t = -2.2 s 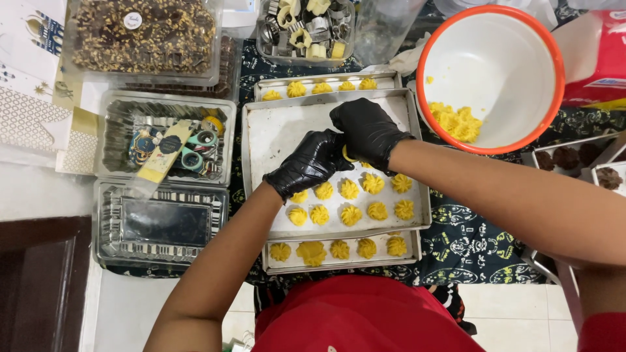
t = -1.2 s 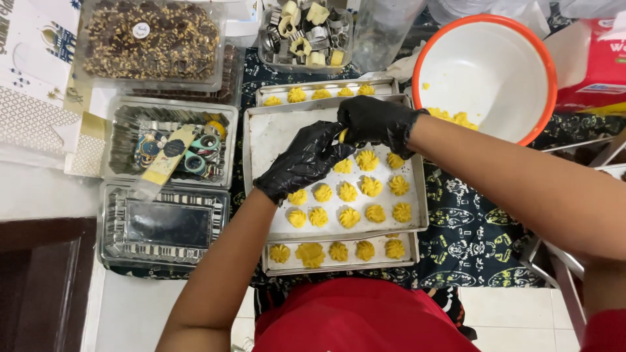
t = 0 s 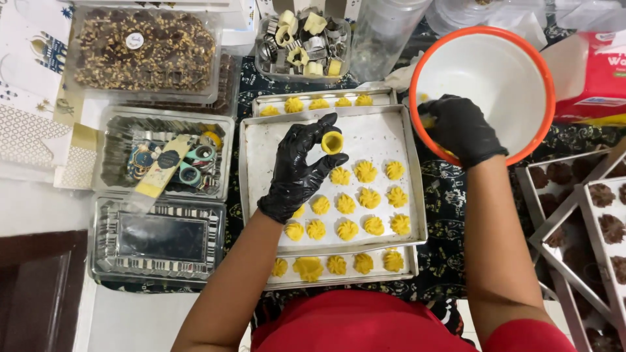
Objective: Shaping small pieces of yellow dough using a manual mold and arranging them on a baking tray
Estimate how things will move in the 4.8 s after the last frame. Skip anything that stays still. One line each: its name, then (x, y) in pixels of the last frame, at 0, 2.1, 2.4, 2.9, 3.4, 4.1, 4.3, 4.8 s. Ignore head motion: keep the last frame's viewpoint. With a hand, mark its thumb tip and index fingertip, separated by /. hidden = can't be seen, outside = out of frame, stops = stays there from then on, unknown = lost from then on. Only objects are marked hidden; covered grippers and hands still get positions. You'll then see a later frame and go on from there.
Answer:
small metal nozzle mold: (333, 143) (332, 144) (334, 144) (336, 153) (333, 154) (331, 156) (330, 157) (330, 150)
piece of yellow dough: hidden hidden hidden (424, 121) (445, 106) (344, 148) (337, 151) (332, 150)
left hand: (347, 155)/(335, 123) (345, 156)/(335, 122) (345, 161)/(334, 120) (348, 168)/(343, 137) (349, 168)/(348, 142) (342, 163)/(336, 141) (344, 165)/(338, 138) (342, 162)/(333, 138)

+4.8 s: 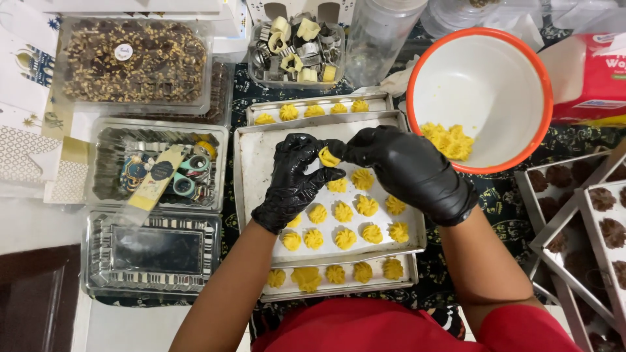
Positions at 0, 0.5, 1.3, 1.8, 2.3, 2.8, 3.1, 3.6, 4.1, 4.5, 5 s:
piece of yellow dough: hidden hidden hidden hidden hidden hidden (450, 102) (350, 151) (323, 159) stops
right hand: (369, 160)/(341, 159) (348, 158)/(333, 157) (356, 163)/(341, 164) (374, 162)/(349, 167) (437, 133)/(424, 109) (437, 134)/(426, 127) (442, 122)/(438, 102) (344, 178)/(330, 146) (331, 158)/(326, 157) (331, 157)/(329, 157) (338, 161)/(321, 156)

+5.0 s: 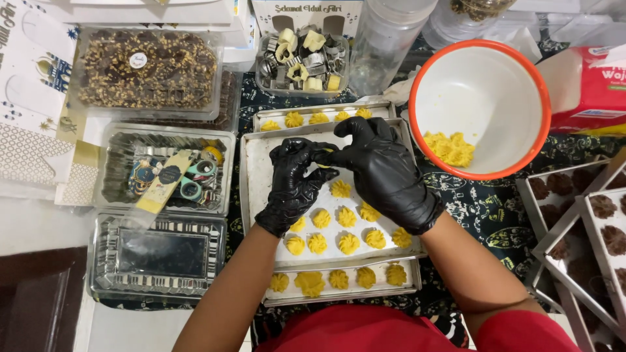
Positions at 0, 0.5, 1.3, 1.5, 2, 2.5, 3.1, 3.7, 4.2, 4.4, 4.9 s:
piece of yellow dough: (326, 162) (322, 163) (320, 154) (327, 156) (331, 156) (334, 158) (336, 159) (332, 163) (324, 148) (325, 149) (330, 156)
left hand: (336, 168)/(328, 153) (338, 167)/(325, 150) (333, 163)/(319, 144) (337, 166)/(328, 146) (339, 167)/(325, 148) (335, 166)/(329, 151) (342, 165)/(335, 147) (339, 170)/(331, 149) (331, 161)/(319, 145) (331, 160)/(320, 145) (334, 166)/(325, 149)
right hand: (344, 167)/(328, 162) (323, 152)/(318, 129) (355, 143)/(325, 142) (361, 142)/(327, 140) (337, 153)/(324, 140) (322, 175)/(331, 160) (329, 136)/(327, 137) (352, 153)/(338, 152) (336, 141)/(326, 133) (338, 146)/(328, 132) (337, 141)/(323, 120)

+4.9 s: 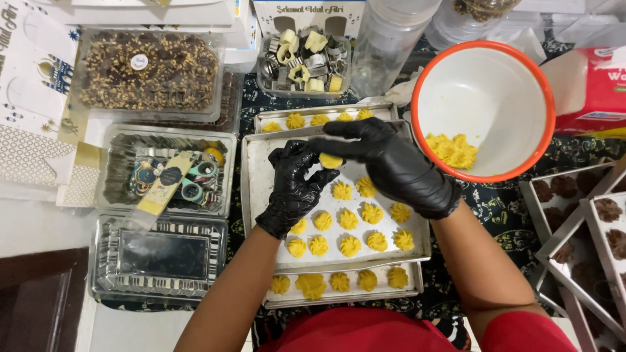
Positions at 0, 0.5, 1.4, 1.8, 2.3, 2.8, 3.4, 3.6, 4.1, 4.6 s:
small metal nozzle mold: (331, 158) (324, 156) (329, 159) (337, 168) (327, 185) (325, 186) (324, 186) (323, 185) (321, 185) (318, 188)
left hand: (335, 169)/(326, 152) (337, 163)/(322, 146) (336, 163)/(329, 148) (329, 173)/(332, 153) (314, 194)/(325, 172) (321, 190)/(327, 180) (319, 189)/(325, 184) (318, 187)/(323, 181) (319, 189)/(325, 182) (320, 192)/(323, 183)
right hand: (338, 145)/(323, 125) (349, 178)/(328, 149) (364, 182)/(334, 163) (334, 166)/(334, 150) (322, 189)/(331, 169) (328, 189)/(324, 172) (327, 185)/(319, 171) (323, 183)/(317, 169) (308, 179)/(311, 163) (303, 176)/(311, 164)

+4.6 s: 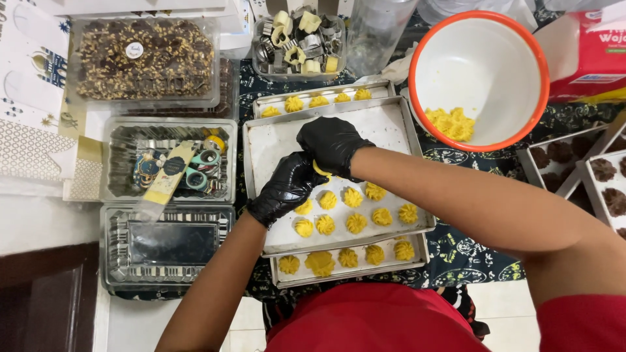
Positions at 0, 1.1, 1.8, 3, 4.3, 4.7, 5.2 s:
small metal nozzle mold: (320, 167) (321, 163) (359, 138) (345, 133) (334, 131) (336, 132) (328, 122)
left hand: (323, 170)/(324, 162) (307, 150)/(310, 142) (358, 153)/(351, 129) (345, 133)/(340, 122) (343, 134)/(326, 104) (346, 136)/(324, 102) (342, 131)/(320, 97)
right hand: (304, 157)/(311, 145) (317, 164)/(311, 141) (345, 142)/(343, 112) (357, 118)/(340, 116) (357, 134)/(336, 127) (362, 128)/(339, 131) (366, 121)/(347, 104)

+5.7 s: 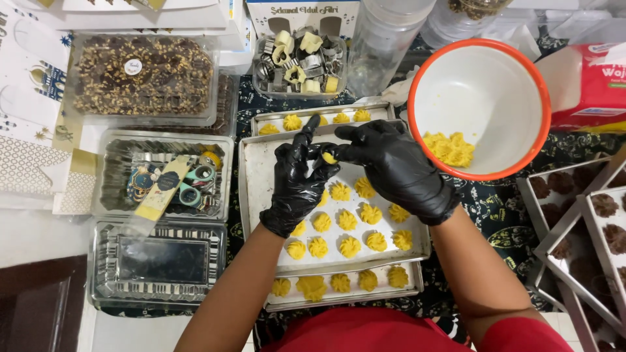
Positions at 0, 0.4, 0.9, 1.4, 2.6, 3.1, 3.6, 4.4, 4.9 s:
piece of yellow dough: hidden hidden hidden hidden (428, 136) (440, 115) (450, 108) (462, 112) (467, 111)
left hand: (344, 158)/(322, 127) (338, 154)/(315, 125) (343, 158)/(322, 126) (340, 158)/(315, 125) (346, 165)/(337, 140) (344, 170)/(334, 139) (337, 163)/(330, 132) stops
right hand: (358, 156)/(335, 160) (364, 152)/(327, 150) (362, 149)/(330, 151) (343, 152)/(328, 151) (427, 142)/(425, 126) (442, 122)/(441, 114) (442, 125)/(440, 108) (442, 118)/(453, 121) (451, 120)/(447, 123)

